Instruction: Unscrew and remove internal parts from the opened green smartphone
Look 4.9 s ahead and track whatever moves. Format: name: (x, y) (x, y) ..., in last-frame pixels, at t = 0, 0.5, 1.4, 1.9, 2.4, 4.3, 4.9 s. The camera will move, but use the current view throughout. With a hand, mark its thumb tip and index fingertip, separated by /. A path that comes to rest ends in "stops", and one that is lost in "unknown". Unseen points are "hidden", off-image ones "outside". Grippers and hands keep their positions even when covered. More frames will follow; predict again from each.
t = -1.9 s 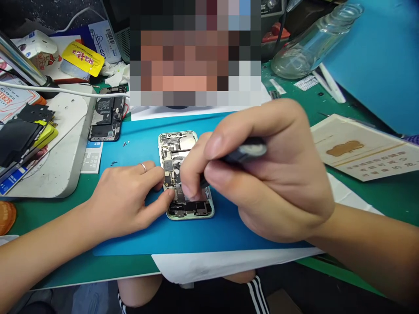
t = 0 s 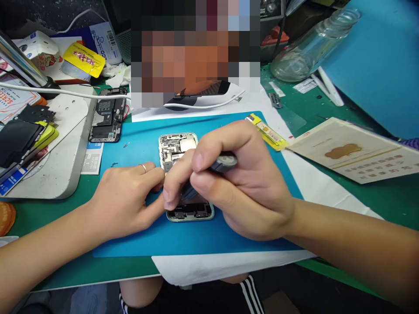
dark gray precision screwdriver: (202, 177) (219, 164) (211, 166) (202, 171) (207, 226) (218, 227) (200, 176)
left hand: (168, 189)/(153, 199) (175, 195)/(169, 191) (173, 191)/(166, 194) (169, 186)/(159, 200) (163, 202)/(166, 215) unknown
right hand: (192, 180)/(211, 186) (217, 147)/(248, 146) (206, 152)/(232, 151) unknown

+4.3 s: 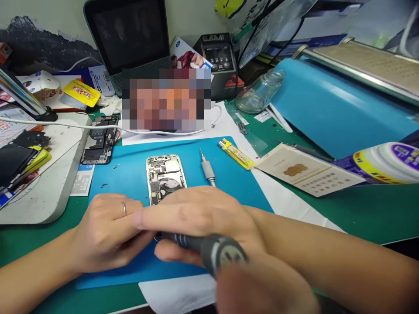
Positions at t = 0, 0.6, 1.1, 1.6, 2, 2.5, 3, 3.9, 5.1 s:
dark gray precision screwdriver: (193, 243) (170, 200) (168, 198) (169, 194) (175, 190) (175, 194) (175, 195) (174, 195) (172, 204)

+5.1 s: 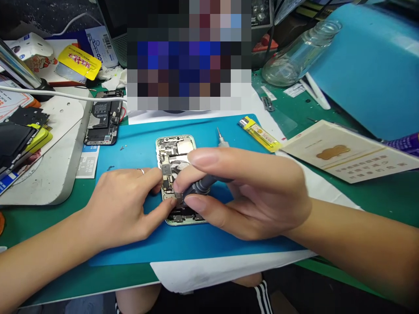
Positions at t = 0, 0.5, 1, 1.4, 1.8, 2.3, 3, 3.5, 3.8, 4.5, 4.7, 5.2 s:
dark gray precision screwdriver: (202, 185) (198, 184) (201, 178) (196, 186) (189, 191) (186, 197) (185, 197) (183, 206) (188, 203) (200, 196) (199, 199) (197, 201)
left hand: (171, 195)/(157, 197) (166, 193)/(155, 199) (166, 190)/(153, 198) (168, 190)/(152, 198) (166, 190)/(152, 198) (165, 191)/(154, 199) (168, 190)/(157, 196) (163, 193)/(147, 203) (163, 191)/(148, 205) (169, 191)/(149, 202) (167, 191)/(150, 203) (165, 192)/(149, 203)

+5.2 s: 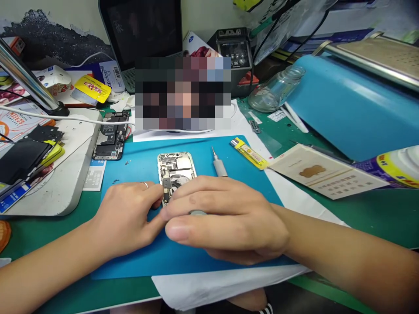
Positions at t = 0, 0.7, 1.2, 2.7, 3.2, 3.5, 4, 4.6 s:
dark gray precision screwdriver: (196, 213) (194, 212) (197, 210) (195, 210) (192, 208) (192, 207) (192, 209) (215, 164)
left hand: (167, 205)/(153, 215) (168, 205)/(154, 213) (163, 199)/(153, 215) (168, 201)/(150, 213) (165, 204)/(152, 212) (163, 202)/(150, 212) (163, 197)/(149, 213) (162, 191)/(148, 203)
right hand: (189, 236)/(162, 235) (186, 232)/(161, 233) (190, 225)/(163, 230) (187, 225)/(160, 228) (183, 220)/(161, 229) (189, 229)/(162, 234) (190, 225)/(161, 235) unknown

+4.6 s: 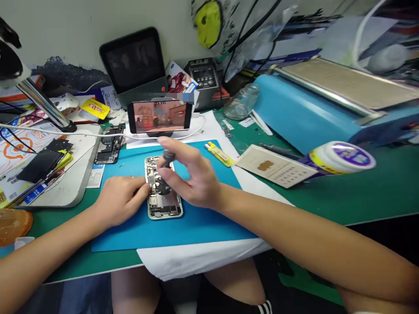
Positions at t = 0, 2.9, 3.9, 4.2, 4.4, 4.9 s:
dark gray precision screwdriver: (166, 160) (195, 160) stops
left hand: (150, 187)/(140, 197) (142, 171)/(138, 157) (144, 171)/(141, 157) (146, 175)/(145, 158) (148, 177)/(149, 153) (152, 193)/(156, 144)

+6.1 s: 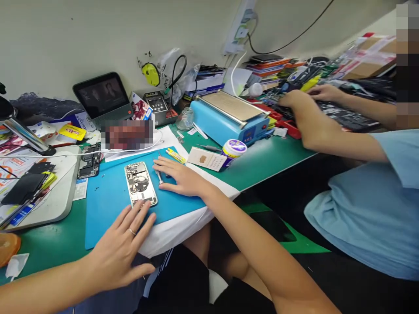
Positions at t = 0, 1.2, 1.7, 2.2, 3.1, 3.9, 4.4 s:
light silver precision screwdriver: (159, 177) (159, 177) (159, 177) (159, 177) (172, 180) (158, 203) (157, 201)
left hand: (153, 271)/(158, 217) (144, 260)/(157, 224) (151, 259)/(159, 225) (151, 244)/(162, 229) (145, 251)/(158, 224) (149, 247)/(159, 223) (149, 244)/(160, 224)
right hand: (159, 188)/(149, 167) (163, 189)/(156, 186) (164, 198)/(160, 194) (166, 199)/(163, 197) (162, 182)/(160, 185) (154, 202)/(150, 201) (155, 202)/(150, 199)

